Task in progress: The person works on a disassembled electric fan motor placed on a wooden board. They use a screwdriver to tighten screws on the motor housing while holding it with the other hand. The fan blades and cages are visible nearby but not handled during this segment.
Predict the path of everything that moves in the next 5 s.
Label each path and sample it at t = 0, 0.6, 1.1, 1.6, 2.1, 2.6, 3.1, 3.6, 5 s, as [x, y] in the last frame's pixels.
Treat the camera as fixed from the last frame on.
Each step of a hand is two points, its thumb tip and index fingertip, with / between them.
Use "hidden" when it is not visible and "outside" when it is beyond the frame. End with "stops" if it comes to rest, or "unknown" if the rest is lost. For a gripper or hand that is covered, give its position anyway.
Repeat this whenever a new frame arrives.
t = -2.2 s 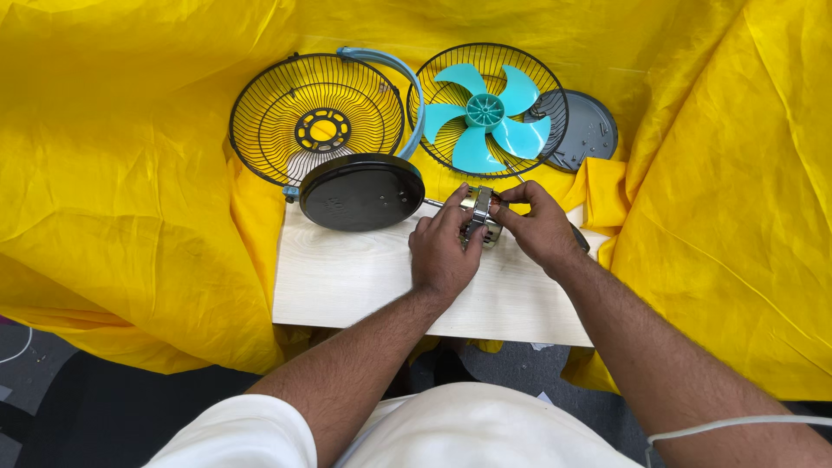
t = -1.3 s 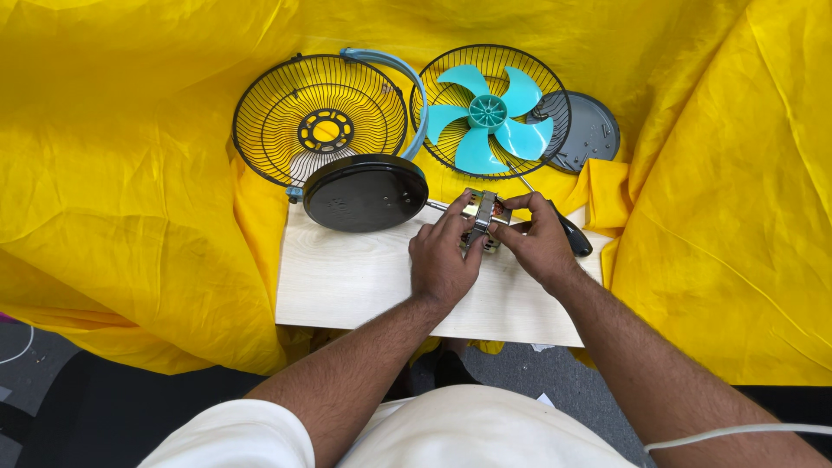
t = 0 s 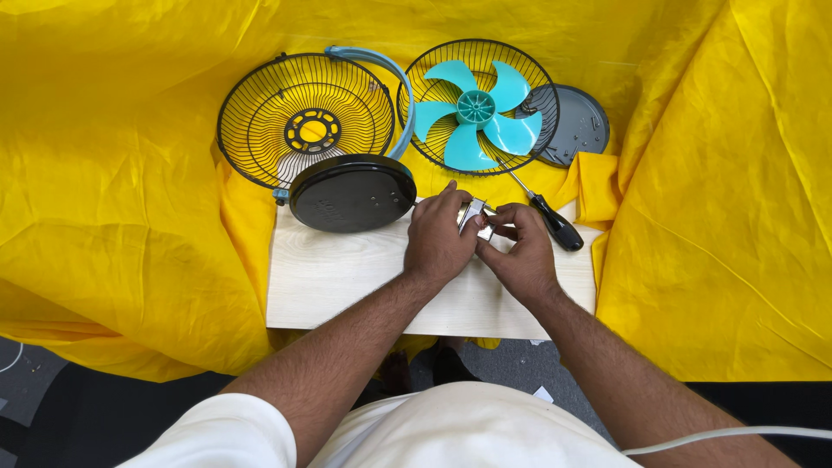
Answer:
small metal screw: hidden hidden hidden [582, 141] [541, 158] [487, 211] stops
right hand: [476, 242]/[493, 219] [536, 185]/[539, 186] [575, 157]/[582, 156] [584, 145]/[592, 143] [545, 171]/[544, 171] [495, 211]/[503, 220] [490, 211]/[498, 217] [492, 210]/[496, 215] [496, 204]/[500, 215]

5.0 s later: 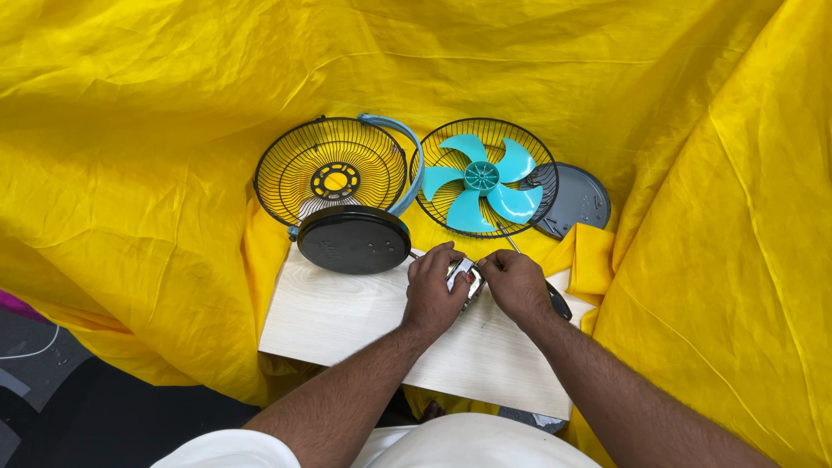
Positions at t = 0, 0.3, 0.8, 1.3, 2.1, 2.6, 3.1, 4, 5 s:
right hand: [484, 262]/[488, 274] [483, 266]/[484, 273] [493, 259]/[484, 269] [491, 256]/[484, 270] [496, 248]/[483, 268] [490, 254]/[484, 268] [484, 259]/[480, 266] stops

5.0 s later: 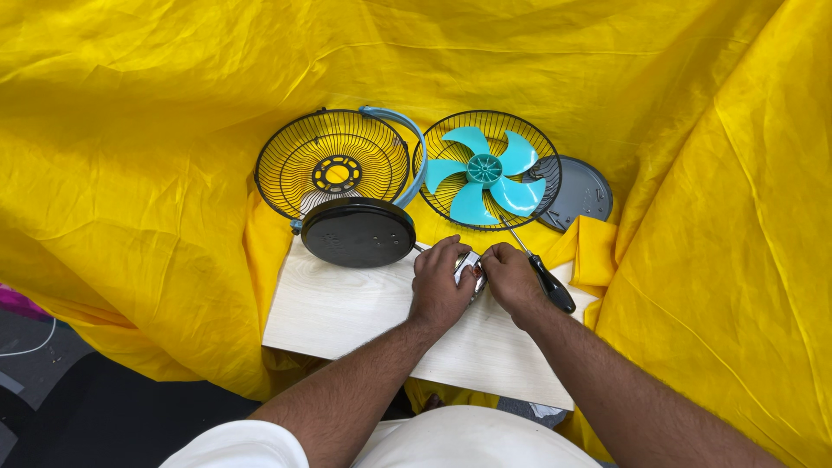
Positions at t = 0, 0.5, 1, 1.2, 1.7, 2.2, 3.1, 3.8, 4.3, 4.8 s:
right hand: [487, 259]/[482, 266] [486, 253]/[493, 257] [482, 263]/[493, 261] [482, 264]/[491, 264] [482, 268]/[491, 262] [481, 266]/[490, 259] [476, 264]/[485, 260] [481, 261]/[484, 265] [485, 258]/[492, 258] [496, 270]/[491, 281]

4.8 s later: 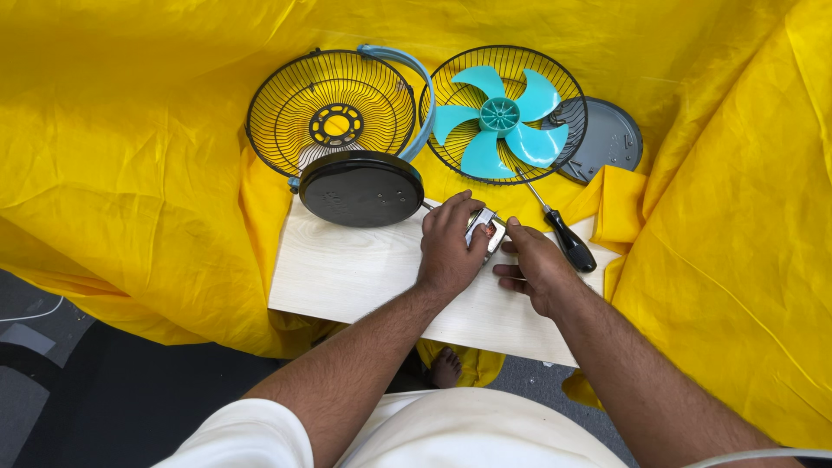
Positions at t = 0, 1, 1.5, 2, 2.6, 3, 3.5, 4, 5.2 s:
small metal screw: hidden hidden hidden hidden hidden [514, 191] [493, 189] [476, 190] hidden
left hand: [480, 231]/[477, 206] [480, 248]/[476, 226] [472, 247]/[464, 234] [472, 242]/[466, 231] [470, 220]/[467, 212] [489, 195]/[488, 187] [488, 188]/[489, 182] [473, 189]/[472, 187] [483, 207]/[478, 200]
right hand: [518, 224]/[511, 234] [502, 243]/[517, 218] [498, 247]/[515, 216] [588, 164]/[592, 163] [602, 157]/[611, 163] [524, 197]/[530, 193] [497, 198]/[500, 192] [505, 212]/[507, 202] [503, 211]/[511, 206]

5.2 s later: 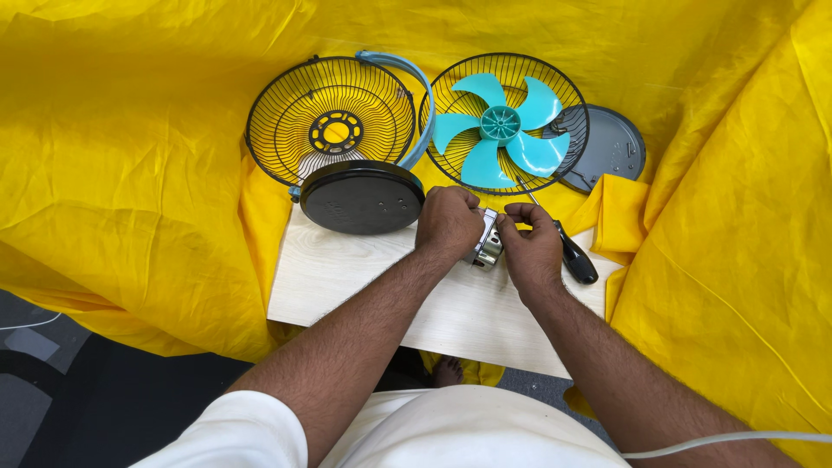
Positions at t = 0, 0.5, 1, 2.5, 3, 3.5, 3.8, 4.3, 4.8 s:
metal fan motor: [485, 239] [492, 238] [496, 232] [490, 217] stops
small metal screw: hidden hidden hidden hidden hidden [578, 156] [505, 203] stops
left hand: [480, 213]/[476, 206] [492, 229]/[487, 210] [509, 233]/[488, 200] [503, 229]/[485, 197] [503, 228]/[484, 195] [506, 228]/[484, 196] [507, 225]/[477, 195] stops
right hand: [501, 217]/[509, 212] [508, 221]/[510, 215] [542, 213]/[539, 202] [620, 163]/[630, 158] [628, 168]/[632, 167] [584, 155]/[586, 163] [514, 197]/[517, 204] [506, 200]/[512, 209] [509, 202]/[513, 209]

